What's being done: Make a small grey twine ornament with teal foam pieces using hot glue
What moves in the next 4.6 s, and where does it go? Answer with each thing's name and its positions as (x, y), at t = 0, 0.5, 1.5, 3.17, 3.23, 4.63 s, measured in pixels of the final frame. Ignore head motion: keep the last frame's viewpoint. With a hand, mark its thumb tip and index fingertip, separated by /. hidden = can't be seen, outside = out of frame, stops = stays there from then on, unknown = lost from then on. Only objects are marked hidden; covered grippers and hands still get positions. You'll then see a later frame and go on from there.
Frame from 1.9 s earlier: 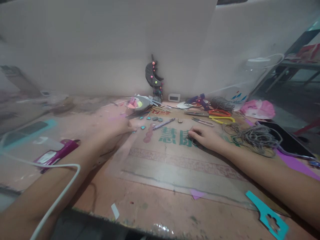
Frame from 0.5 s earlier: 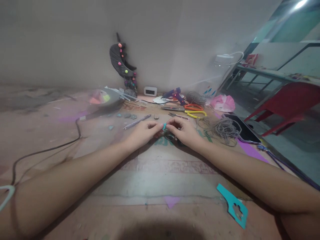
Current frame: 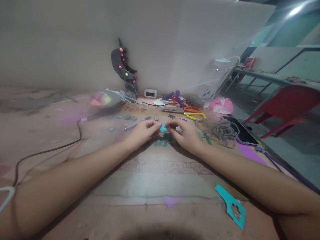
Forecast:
blue hot glue gun: (174, 97) (174, 97) (174, 97) hidden (186, 84) (187, 127)

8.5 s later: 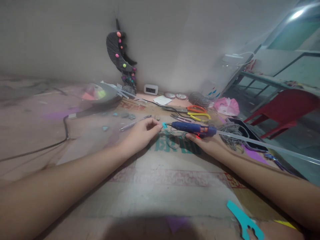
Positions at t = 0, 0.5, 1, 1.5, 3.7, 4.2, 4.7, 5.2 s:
blue hot glue gun: (194, 129) (193, 129) (194, 130) (198, 128) (176, 93) stops

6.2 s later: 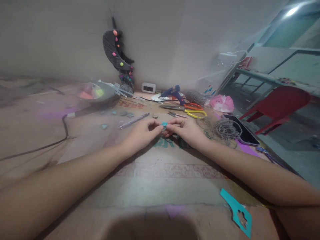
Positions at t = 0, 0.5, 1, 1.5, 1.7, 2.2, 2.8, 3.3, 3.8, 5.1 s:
small teal foam piece: (165, 124) (163, 124) (164, 124) (166, 123) (166, 124) (166, 125) (165, 125) (165, 125) (164, 133) (166, 126)
short length of grey twine: (166, 133) (167, 131) (168, 131) (167, 131) (167, 132) (168, 133) (168, 133) (167, 133) (167, 140) (168, 133)
left hand: (165, 127)/(164, 132) (162, 127)/(160, 132) (164, 127)/(162, 132) (166, 129)/(165, 131) (166, 124)/(164, 129) (164, 129)/(167, 123) (162, 129)/(166, 126) (161, 124)/(160, 130) (164, 130)/(169, 127) (166, 129)/(159, 141)
right hand: (164, 127)/(165, 127) (170, 123)/(169, 124) (170, 119)/(170, 124) (167, 124)/(168, 127) (168, 124)/(169, 128) (167, 125)/(170, 129) (166, 125)/(169, 130) (167, 124)/(169, 129) (166, 130)/(167, 134) (170, 124)/(169, 129)

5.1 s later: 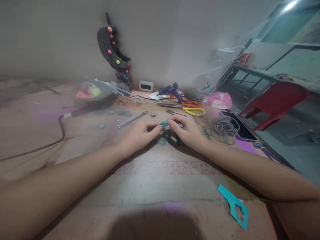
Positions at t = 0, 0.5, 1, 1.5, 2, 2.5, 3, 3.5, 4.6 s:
left hand: (164, 127)/(157, 139) (164, 124)/(158, 140) (165, 128)/(164, 133) (162, 124)/(161, 129) (163, 126)/(161, 132) (163, 127)/(160, 131) (159, 122)/(158, 127) (161, 124)/(159, 129) (161, 122)/(160, 129)
right hand: (167, 122)/(167, 127) (167, 122)/(166, 126) (167, 123)/(166, 127) (165, 125)/(166, 129) (166, 124)/(166, 128) (166, 125)/(166, 129) (162, 129)/(163, 133) (165, 122)/(166, 128) (163, 124)/(165, 127)

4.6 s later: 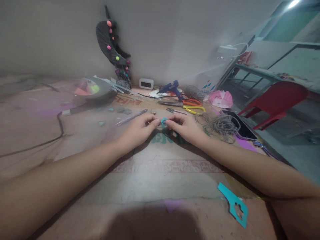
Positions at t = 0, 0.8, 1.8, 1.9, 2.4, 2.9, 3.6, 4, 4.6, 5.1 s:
short length of grey twine: (165, 129) (165, 130) (164, 131) (164, 131) (165, 131) (164, 131) (166, 131) (170, 130) stops
blue hot glue gun: (171, 87) (171, 87) (171, 87) (171, 87) (171, 87) (171, 87) (171, 87) (171, 87) (170, 88) (193, 89)
right hand: (163, 122)/(165, 125) (164, 123)/(165, 127) (164, 124)/(164, 128) (164, 124)/(164, 128) (164, 123)/(165, 126) (164, 121)/(166, 126) (166, 119)/(169, 126) (179, 104)/(180, 101) (169, 95)/(172, 93) (183, 99)/(181, 101)

